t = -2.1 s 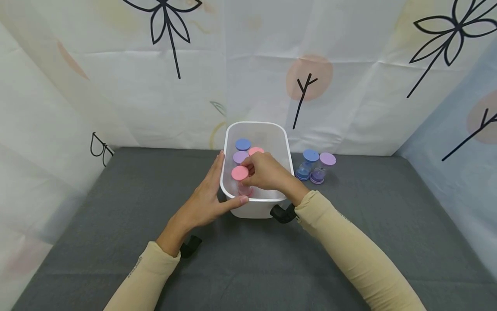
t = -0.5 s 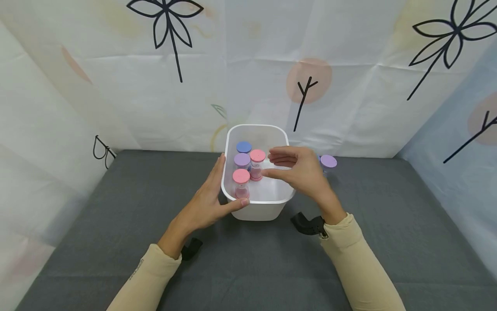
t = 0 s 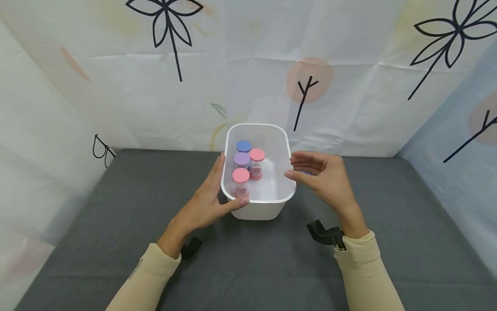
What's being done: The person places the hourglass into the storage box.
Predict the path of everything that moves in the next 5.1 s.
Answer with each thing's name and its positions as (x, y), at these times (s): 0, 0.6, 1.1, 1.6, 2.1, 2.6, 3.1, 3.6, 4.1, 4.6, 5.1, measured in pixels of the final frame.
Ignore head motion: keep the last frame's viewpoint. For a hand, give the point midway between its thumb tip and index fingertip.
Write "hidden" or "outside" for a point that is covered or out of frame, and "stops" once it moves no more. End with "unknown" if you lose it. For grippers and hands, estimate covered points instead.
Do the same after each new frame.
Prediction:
purple hourglass: (323, 170) (323, 170) (323, 170) (323, 170) (328, 167) (337, 155) (332, 155) (303, 164) (269, 176) (256, 186) (247, 191)
right hand: (290, 165) (332, 152) (328, 161) (323, 160) (330, 157) (340, 144) (335, 142) (301, 149) (261, 170) (247, 192) (241, 197)

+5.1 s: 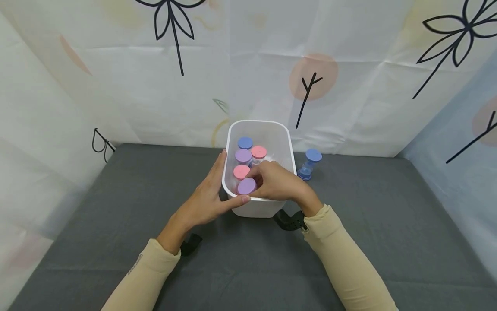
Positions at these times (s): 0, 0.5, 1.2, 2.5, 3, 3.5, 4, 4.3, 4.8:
blue hourglass: (309, 165) (309, 165) (309, 165) (309, 165) (309, 165) (309, 165) (309, 165) (311, 164) (341, 145)
right hand: (243, 195) (240, 192) (239, 193) (286, 152) (322, 139) (314, 152) (307, 155) (310, 151) (344, 129)

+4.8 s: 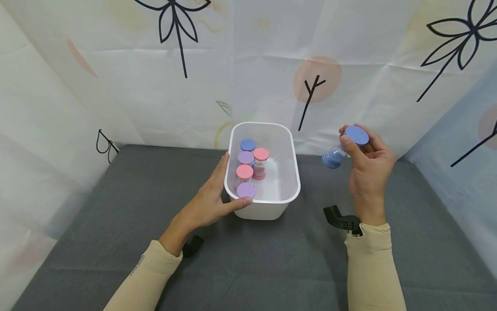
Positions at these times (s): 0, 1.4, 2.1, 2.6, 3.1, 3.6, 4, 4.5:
blue hourglass: (344, 148) (272, 176) (268, 176) (262, 179) (260, 183) (262, 182) (262, 183) (259, 186)
right hand: (347, 131) (256, 169) (257, 169) (255, 173) (255, 174) (257, 172) (257, 174) (255, 176)

